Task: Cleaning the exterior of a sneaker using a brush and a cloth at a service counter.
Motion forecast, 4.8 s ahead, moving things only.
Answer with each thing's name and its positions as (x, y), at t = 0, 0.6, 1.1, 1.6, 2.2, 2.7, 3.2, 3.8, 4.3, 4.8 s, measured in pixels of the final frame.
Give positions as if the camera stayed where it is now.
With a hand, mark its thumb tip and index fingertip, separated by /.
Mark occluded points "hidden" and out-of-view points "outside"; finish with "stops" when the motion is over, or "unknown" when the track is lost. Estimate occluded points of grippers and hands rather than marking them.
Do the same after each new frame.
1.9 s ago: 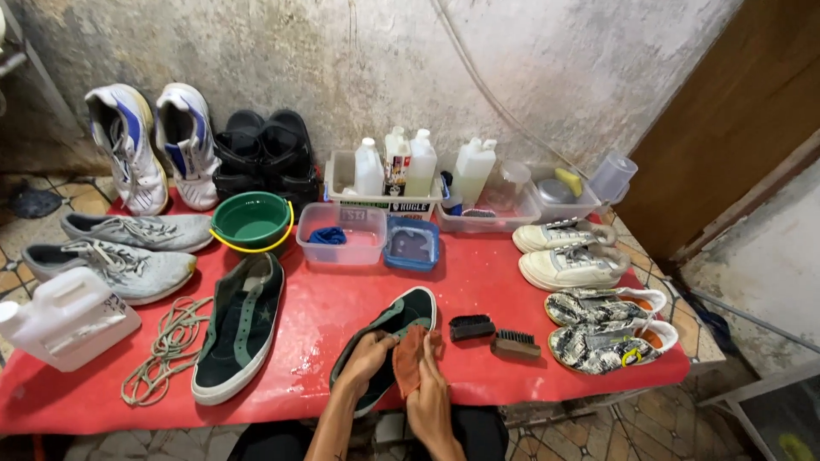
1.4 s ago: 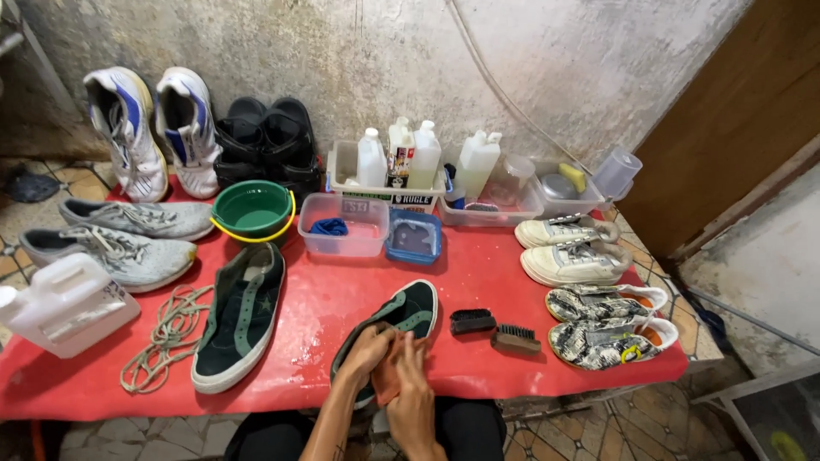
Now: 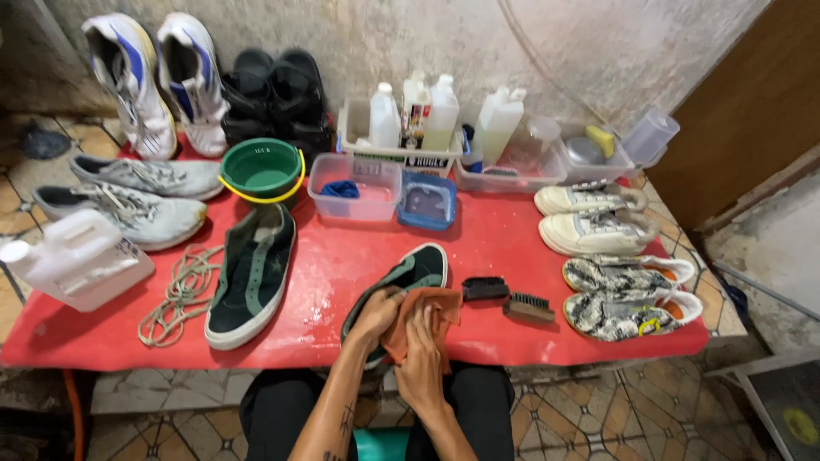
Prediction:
orange cloth: (424, 321) (419, 325) (416, 325) (466, 368) (430, 325) (422, 323) (459, 346) (405, 347) (532, 266) (532, 265)
left hand: (403, 293)/(412, 301) (403, 293)/(411, 300) (401, 297)/(411, 301) (412, 290)/(410, 289) (404, 294)/(411, 299) (402, 295)/(411, 299) (406, 290)/(408, 287) (407, 299)/(412, 299) (412, 296)/(414, 292) (419, 307)/(421, 298)
right hand: (406, 352)/(408, 306) (408, 359)/(409, 309) (415, 361)/(409, 310) (475, 365)/(468, 360) (418, 353)/(416, 306) (403, 359)/(407, 313) (476, 358)/(467, 346) (401, 380)/(402, 329) (542, 264)/(547, 252) (482, 306)/(480, 293)

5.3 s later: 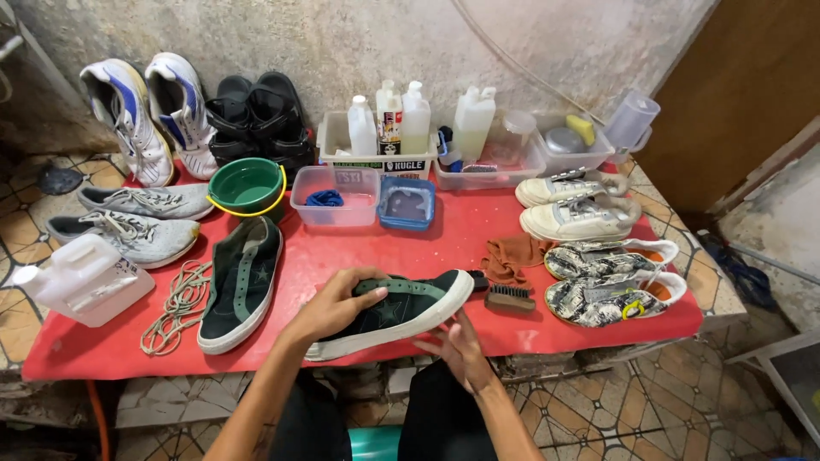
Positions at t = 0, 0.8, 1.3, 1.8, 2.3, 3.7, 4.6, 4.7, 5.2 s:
dark green suede sneaker: (391, 314) (385, 301) (379, 290) (386, 301) (384, 300) (377, 309) (387, 308) stops
wooden scrub brush: (510, 300) (510, 300) (510, 300) (505, 299) (492, 292) (413, 288) (410, 310) (422, 297) (424, 286)
left hand: (386, 290)/(392, 287) (349, 308)/(365, 305) (374, 305)/(343, 282) (386, 319)/(360, 289) (382, 321)/(357, 293) (369, 308)/(373, 283) (380, 291)/(384, 287) (378, 286)/(384, 292) (385, 276)/(385, 296)
right hand: (452, 326)/(442, 294) (363, 350)/(375, 312) (349, 363)/(346, 330) (476, 297)/(520, 290) (470, 302)/(504, 282) (392, 315)/(411, 278) (387, 338)/(404, 300) (400, 322)/(420, 288) (409, 303)/(427, 271)

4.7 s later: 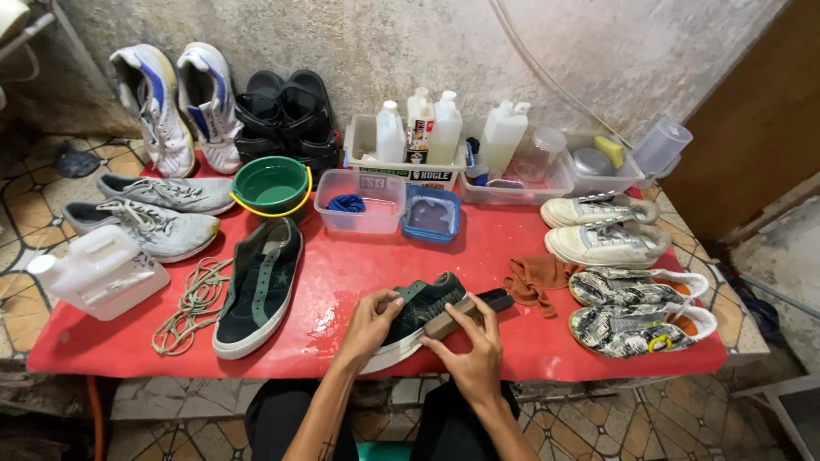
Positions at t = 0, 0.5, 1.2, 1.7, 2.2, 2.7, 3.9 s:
wooden scrub brush: (450, 315) (454, 304) (430, 325) (443, 316) (480, 279) (439, 204) (426, 297)
right hand: (425, 339)/(448, 306) (438, 322)/(458, 288) (406, 359)/(421, 321) (420, 342)/(441, 310) (494, 280)/(485, 271) (426, 209)/(445, 196) (412, 324)/(429, 288)

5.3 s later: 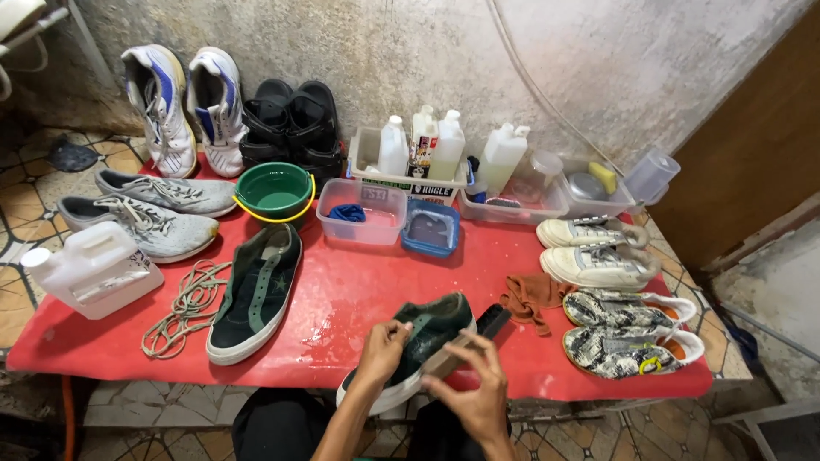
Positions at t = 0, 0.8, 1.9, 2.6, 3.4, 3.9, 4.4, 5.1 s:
wooden scrub brush: (447, 356) (443, 357) (439, 361) (458, 348) (464, 341) (440, 356) (443, 350) (436, 358)
right hand: (424, 382)/(445, 347) (421, 375)/(443, 347) (415, 381)/(439, 354) (432, 364)/(459, 341) (443, 355)/(467, 333) (419, 381)/(444, 353) (418, 377)/(447, 344) (415, 384)/(436, 353)

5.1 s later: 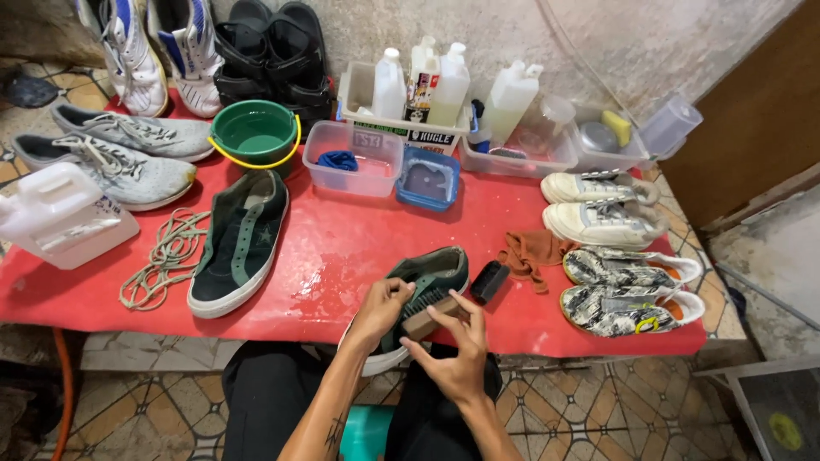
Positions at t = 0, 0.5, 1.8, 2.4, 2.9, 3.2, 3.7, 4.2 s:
wooden scrub brush: (429, 314) (431, 317) (455, 302) (452, 302) (443, 308) stops
right hand: (406, 339)/(429, 309) (408, 343)/(430, 312) (430, 318)/(452, 295) (426, 321)/(451, 296) (419, 333)/(439, 304) stops

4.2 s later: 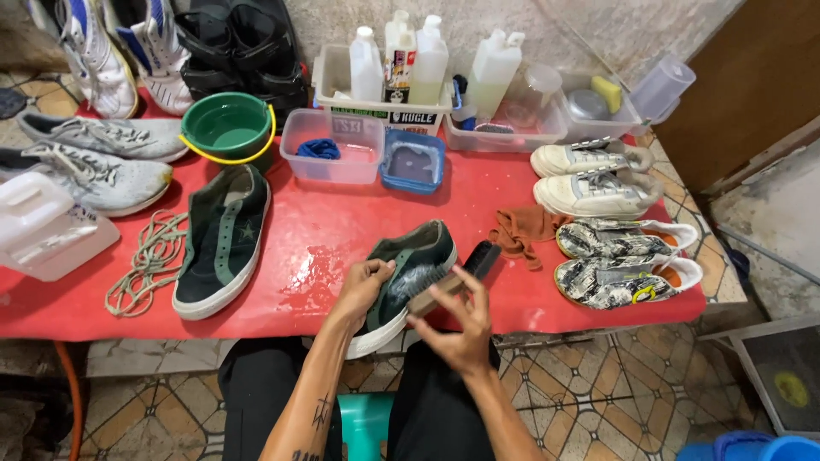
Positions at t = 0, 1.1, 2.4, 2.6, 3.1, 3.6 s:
wooden scrub brush: (434, 289) (421, 301) (443, 283) (443, 282) (420, 295) (448, 278)
right hand: (411, 316)/(431, 288) (396, 326)/(418, 296) (415, 301)/(440, 279) (414, 300)/(438, 278) (399, 320)/(414, 290) (427, 294)/(446, 268)

